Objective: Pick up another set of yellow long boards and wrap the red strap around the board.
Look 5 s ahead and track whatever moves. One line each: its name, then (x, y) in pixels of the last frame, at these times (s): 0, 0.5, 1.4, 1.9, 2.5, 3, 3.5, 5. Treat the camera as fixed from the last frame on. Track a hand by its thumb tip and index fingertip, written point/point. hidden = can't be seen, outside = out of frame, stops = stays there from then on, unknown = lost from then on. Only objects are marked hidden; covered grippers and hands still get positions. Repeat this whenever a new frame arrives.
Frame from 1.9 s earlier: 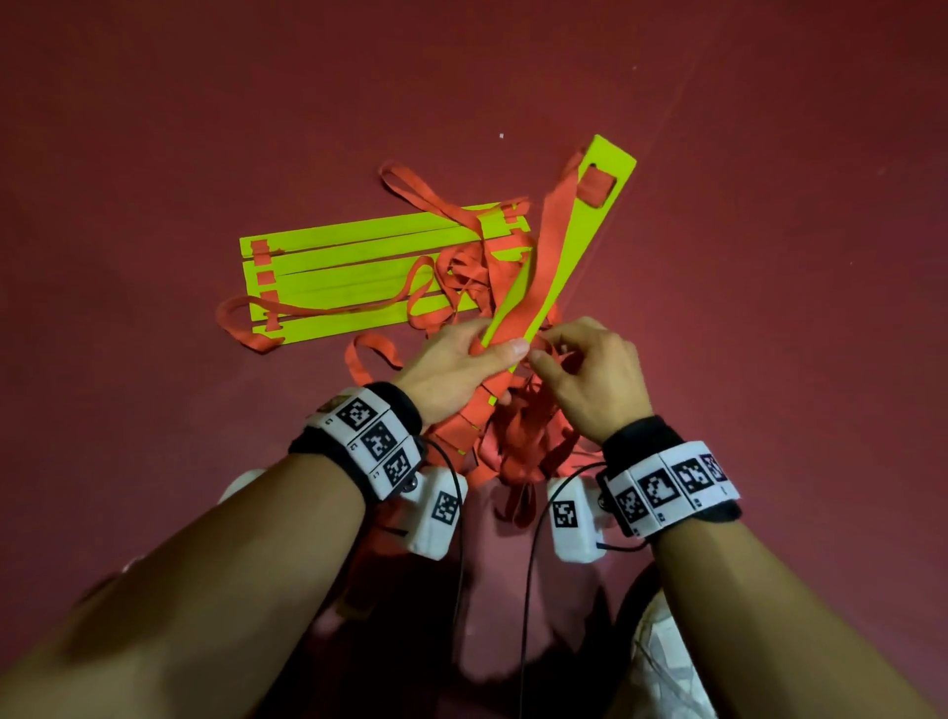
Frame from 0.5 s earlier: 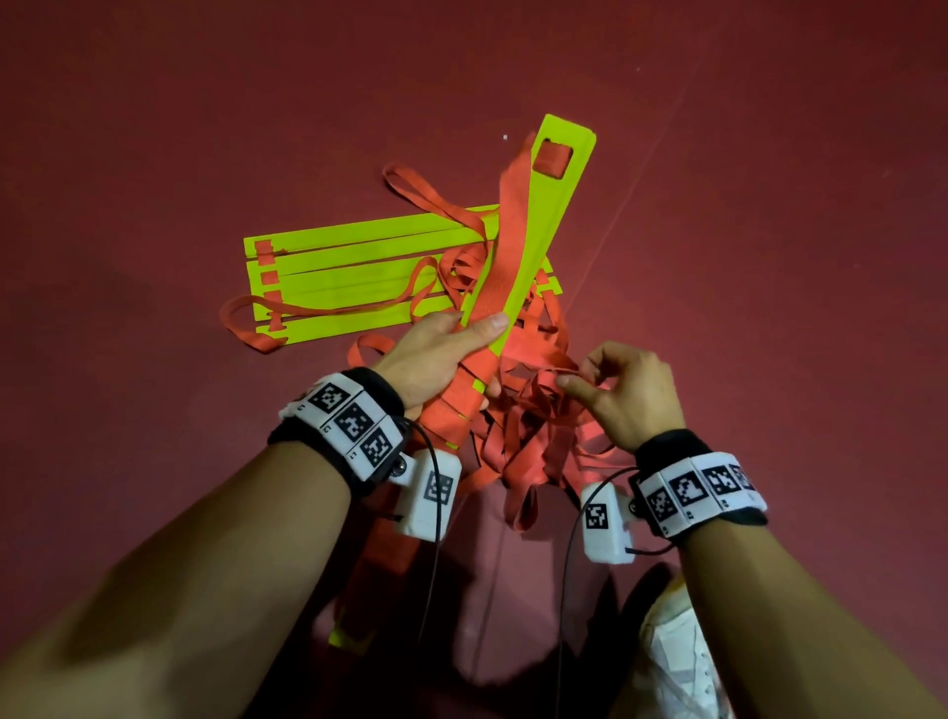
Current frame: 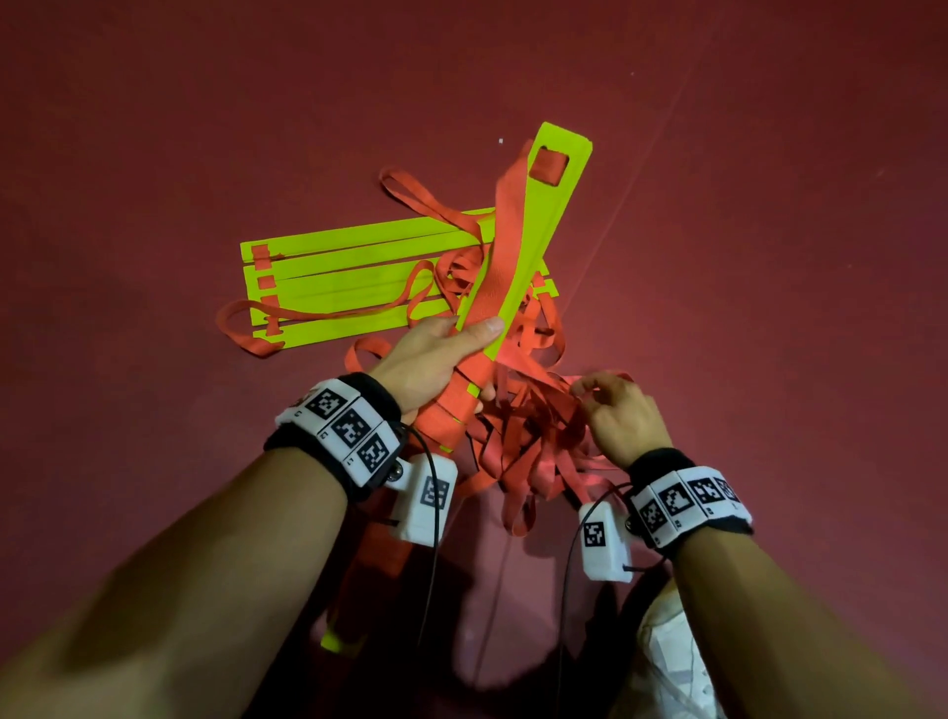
bundle of yellow long boards: (471, 371) (484, 376) (488, 383) (496, 401) (486, 430) (474, 437) (498, 440) (456, 445)
long red strap: (539, 420) (547, 421) (532, 443) (534, 453) (537, 460) (532, 451) (544, 459) (531, 460)
left hand: (502, 323)/(504, 349) (521, 336)/(522, 358) (477, 307)/(486, 314) (509, 362)/(516, 366) (518, 405)/(516, 391) (509, 406)/(505, 380) (518, 344)/(513, 374) (502, 397)/(504, 387)
right hand: (581, 400)/(571, 401) (583, 411)/(579, 401) (487, 365)/(534, 391) (520, 377)/(531, 391) (514, 404)/(548, 422) (538, 401)/(535, 414) (501, 388)/(536, 404) (501, 417)/(531, 428)

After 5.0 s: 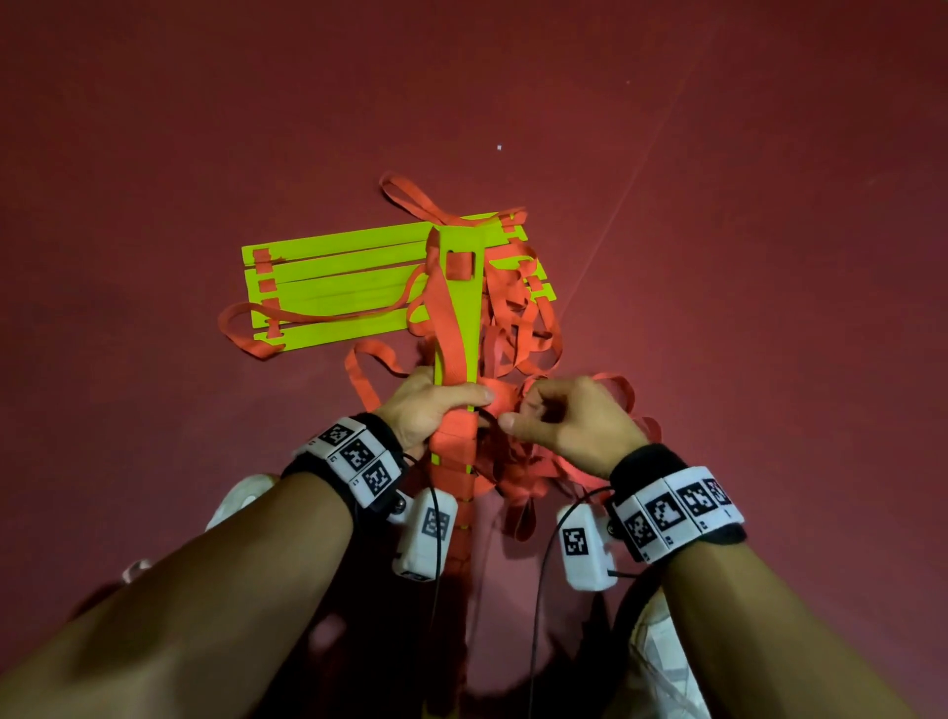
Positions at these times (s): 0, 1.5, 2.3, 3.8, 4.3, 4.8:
bundle of yellow long boards: (455, 445) (440, 417) (457, 426) (489, 457) (485, 481) (499, 466)
long red strap: (529, 460) (528, 432) (527, 455) (539, 464) stops
left hand: (500, 398)/(502, 388) (480, 383)/(493, 388) (505, 383)/(510, 388) (514, 371)/(511, 342) (525, 433)/(520, 401) (524, 419)/(521, 369)
right hand: (499, 418)/(528, 429) (565, 439)/(566, 360) (509, 386)/(528, 403) (516, 386)/(533, 409) (519, 403)/(528, 415) (518, 387)/(540, 398)

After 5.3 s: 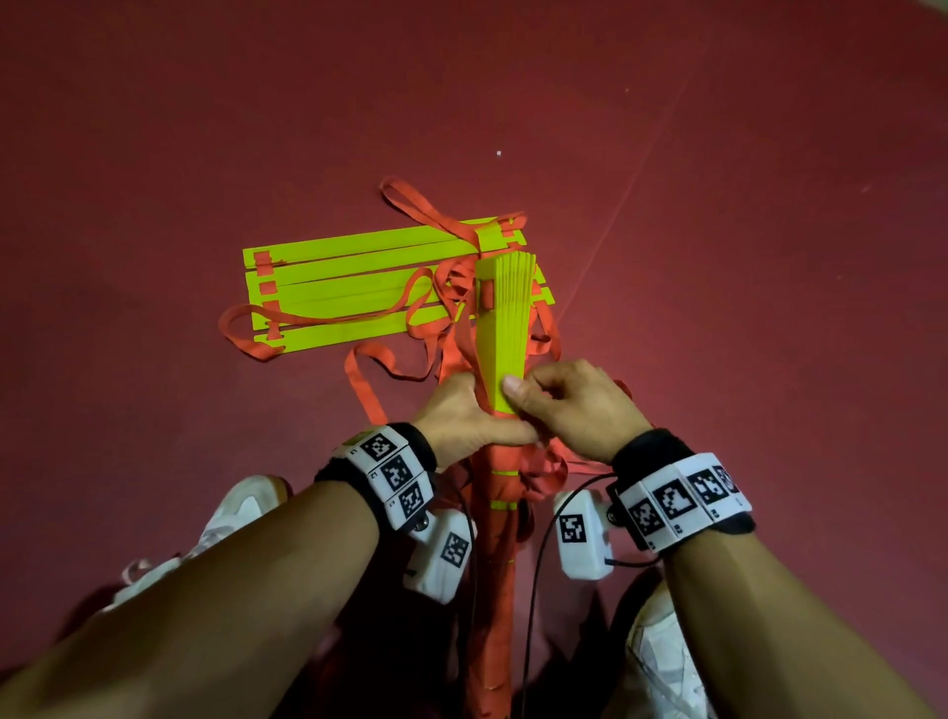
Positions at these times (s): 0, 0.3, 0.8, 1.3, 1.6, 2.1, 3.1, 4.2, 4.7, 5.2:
bundle of yellow long boards: (501, 467) (493, 465) (504, 461) (493, 462) (485, 451) (487, 449) (506, 467) (484, 454) (489, 384) (559, 177)
long red strap: (545, 467) (543, 469) (549, 458) (547, 451) (547, 451) (551, 448) (561, 441) (555, 430) (553, 428) (582, 392)
left hand: (538, 434)/(531, 414) (537, 404)/(513, 387) (512, 361)/(524, 375) (516, 384)/(516, 364) (511, 374)/(513, 358) (541, 395)/(521, 335) (544, 375)/(541, 371) (522, 366)/(531, 346) (547, 327)/(541, 313) outside/(665, 57)
right hand: (501, 378)/(543, 417) (525, 393)/(538, 410) (527, 382)/(532, 393) (548, 391)/(543, 381) (540, 391)/(565, 405) (540, 355)/(558, 393) (531, 379)/(546, 368) (621, 381)/(601, 381) (600, 352)/(579, 361) (671, 176)/(647, 147)

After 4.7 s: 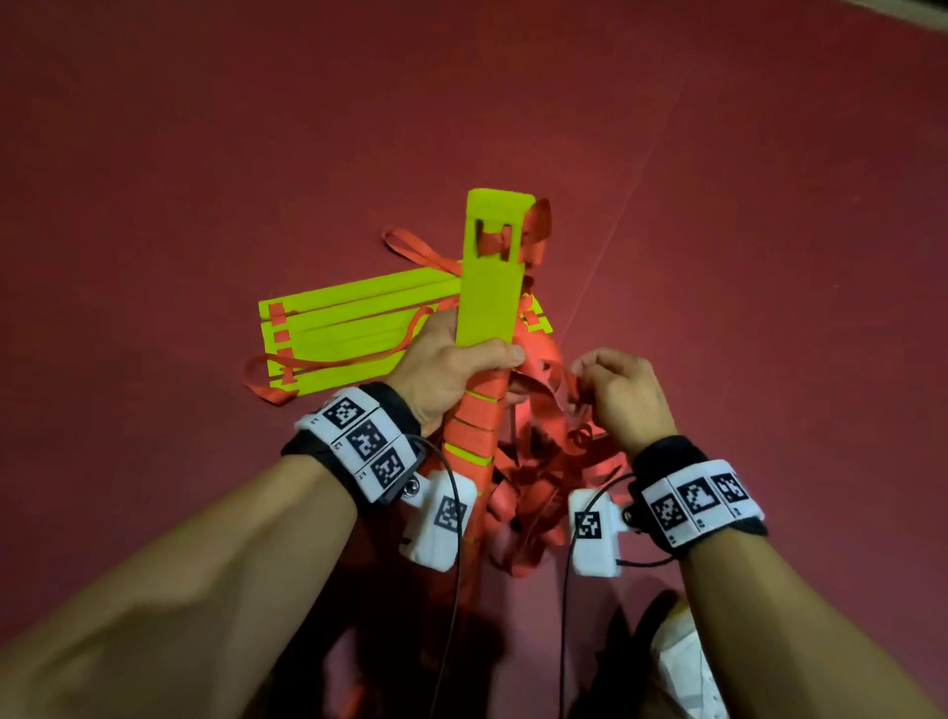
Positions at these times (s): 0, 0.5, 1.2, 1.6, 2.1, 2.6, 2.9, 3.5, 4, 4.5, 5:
bundle of yellow long boards: (476, 415) (506, 237) (535, 95) (502, 172) (476, 238) (434, 242) (413, 217) (410, 231) (408, 230) (452, 185) (467, 178)
long red strap: (545, 452) (579, 418) (671, 428) (648, 441) (690, 492) (566, 437) (548, 399) (576, 382) (558, 396) (577, 380) (605, 362)
left hand: (525, 359)/(519, 346) (639, 89)/(589, 131) outside outside (548, 12)/(553, 7) (519, 16)/outside outside (489, 15)/outside outside outside outside
right hand: (583, 378)/(565, 387) (613, 223)/(588, 201) outside/(552, 30) (592, 79)/(566, 59) outside/(577, 11) (561, 62)/(546, 54) (543, 79)/(589, 53) outside/(499, 32) (427, 42)/(494, 68) outside outside

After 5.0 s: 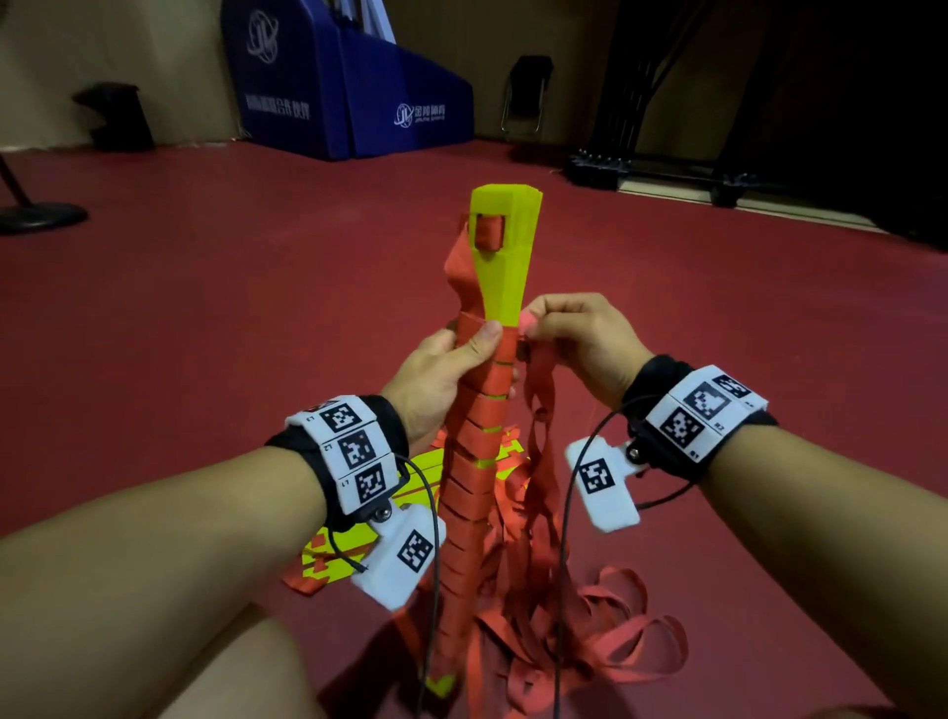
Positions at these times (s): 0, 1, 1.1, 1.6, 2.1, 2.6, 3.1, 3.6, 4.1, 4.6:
bundle of yellow long boards: (476, 437) (457, 442) (454, 443) (445, 450) (447, 456) (446, 449) (448, 436) (449, 426) (444, 440) (459, 438)
long red strap: (541, 571) (546, 573) (540, 573) (525, 583) (534, 580) (543, 576) (553, 569) (547, 568) (533, 579) (542, 585)
left hand: (498, 325)/(508, 343) (492, 320)/(488, 328) (488, 318)/(482, 330) (492, 328)/(491, 347) (497, 331)/(497, 353) (494, 323)/(485, 344) (482, 305)/(475, 324) (482, 301)/(485, 320) (485, 323)/(484, 336) (466, 286)/(506, 334)
right hand: (520, 333)/(523, 337) (496, 338)/(487, 324) (495, 337)/(485, 319) (488, 356)/(492, 332) (496, 356)/(542, 403) (518, 352)/(585, 399) (553, 340)/(598, 394) (565, 365)/(601, 388) (487, 338)/(503, 362) (476, 316)/(513, 351)

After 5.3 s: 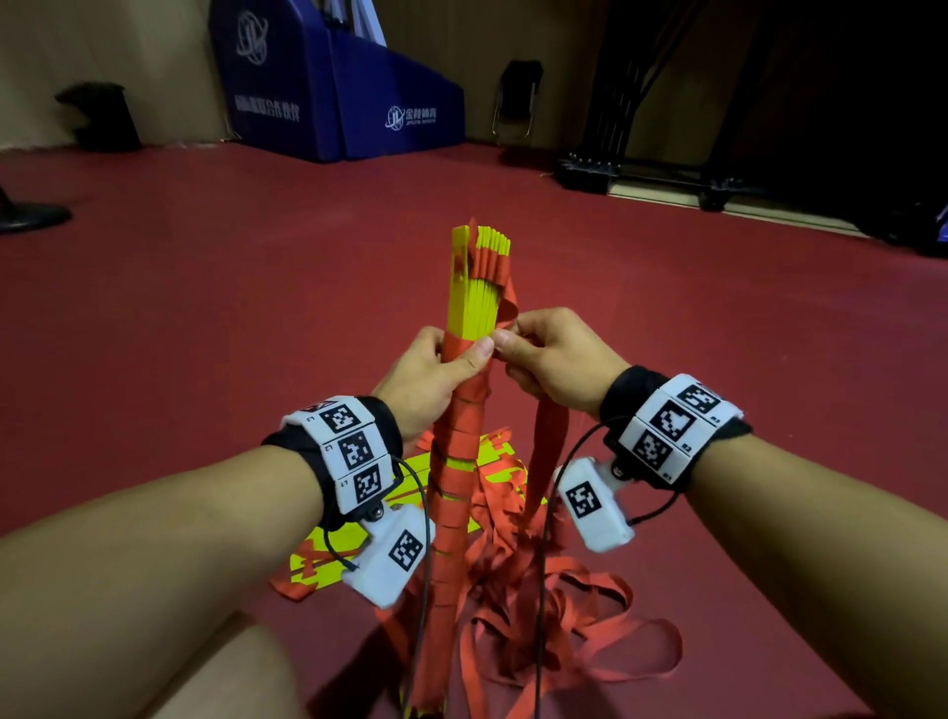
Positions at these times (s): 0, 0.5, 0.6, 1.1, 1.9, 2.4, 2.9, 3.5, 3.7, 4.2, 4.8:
left hand: (502, 329)/(472, 348) (521, 358)/(499, 333) (511, 365)/(495, 339) (504, 369)/(506, 360) (487, 382)/(489, 367) (487, 384)/(494, 373) (502, 385)/(492, 350) (504, 392)/(480, 380) (497, 391)/(487, 377) (502, 397)/(487, 375) (507, 353)/(499, 336)
right hand: (492, 332)/(508, 361) (482, 316)/(501, 351) (489, 313)/(506, 351) (500, 343)/(506, 371) (483, 374)/(488, 372) (490, 348)/(511, 379) (460, 357)/(500, 365) (484, 340)/(495, 349) (494, 342)/(500, 355) (491, 346)/(502, 352) (499, 328)/(520, 344)

